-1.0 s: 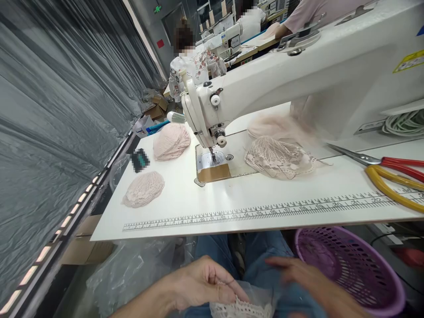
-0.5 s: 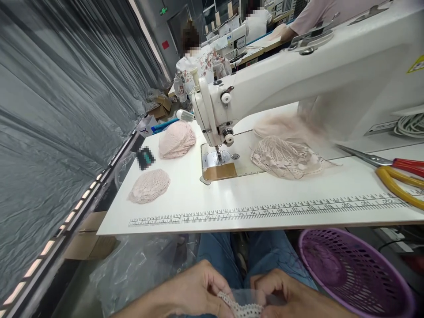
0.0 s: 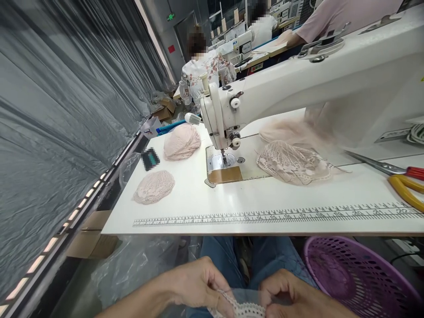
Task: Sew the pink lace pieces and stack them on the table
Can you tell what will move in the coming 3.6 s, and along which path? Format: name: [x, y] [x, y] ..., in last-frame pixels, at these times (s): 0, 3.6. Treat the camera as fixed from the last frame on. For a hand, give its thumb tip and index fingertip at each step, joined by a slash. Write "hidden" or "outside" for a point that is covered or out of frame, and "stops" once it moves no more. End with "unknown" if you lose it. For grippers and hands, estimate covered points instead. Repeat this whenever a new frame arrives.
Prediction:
pink lace pieces with sheer mesh edge: [242, 307] [233, 290]
left hand: outside/[242, 316] [230, 281]/[232, 279]
right hand: [262, 315]/outside [253, 312]/[258, 317]

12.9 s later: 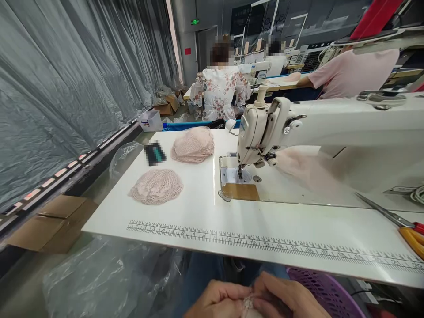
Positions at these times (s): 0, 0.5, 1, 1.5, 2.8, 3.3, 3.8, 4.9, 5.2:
pink lace pieces with sheer mesh edge: hidden [245, 317] outside outside outside outside outside outside outside

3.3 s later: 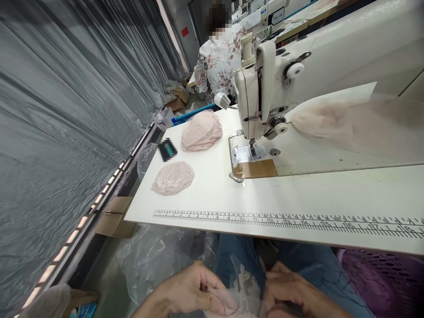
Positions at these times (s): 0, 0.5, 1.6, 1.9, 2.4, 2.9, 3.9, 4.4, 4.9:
pink lace pieces with sheer mesh edge: [241, 299] [238, 312] [241, 306] [237, 306] [241, 306] [238, 306] [244, 294] stops
left hand: [230, 315]/[235, 306] outside outside/[242, 310] outside/[242, 309] [237, 310]/[238, 301] outside/[235, 311] [238, 314]/[233, 305] [235, 301]/[238, 302] outside/[241, 305]

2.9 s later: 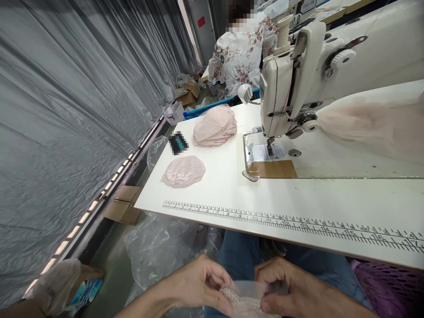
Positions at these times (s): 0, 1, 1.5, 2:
pink lace pieces with sheer mesh edge: [246, 301] [251, 291] stops
left hand: outside/[242, 305] [246, 309]/[240, 299] [244, 296]/[245, 298] [249, 314]/[248, 301]
right hand: [263, 311]/outside [268, 301]/[267, 301] unknown

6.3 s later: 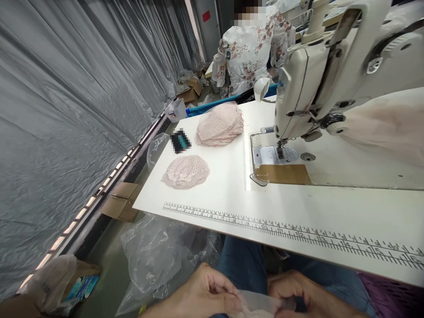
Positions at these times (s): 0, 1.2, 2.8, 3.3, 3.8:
pink lace pieces with sheer mesh edge: [256, 307] [252, 311] [252, 314] [286, 269] outside
left hand: [245, 308]/[248, 306] outside/[253, 317] outside/[233, 317] [283, 250]/[260, 254] [300, 186]/[286, 190]

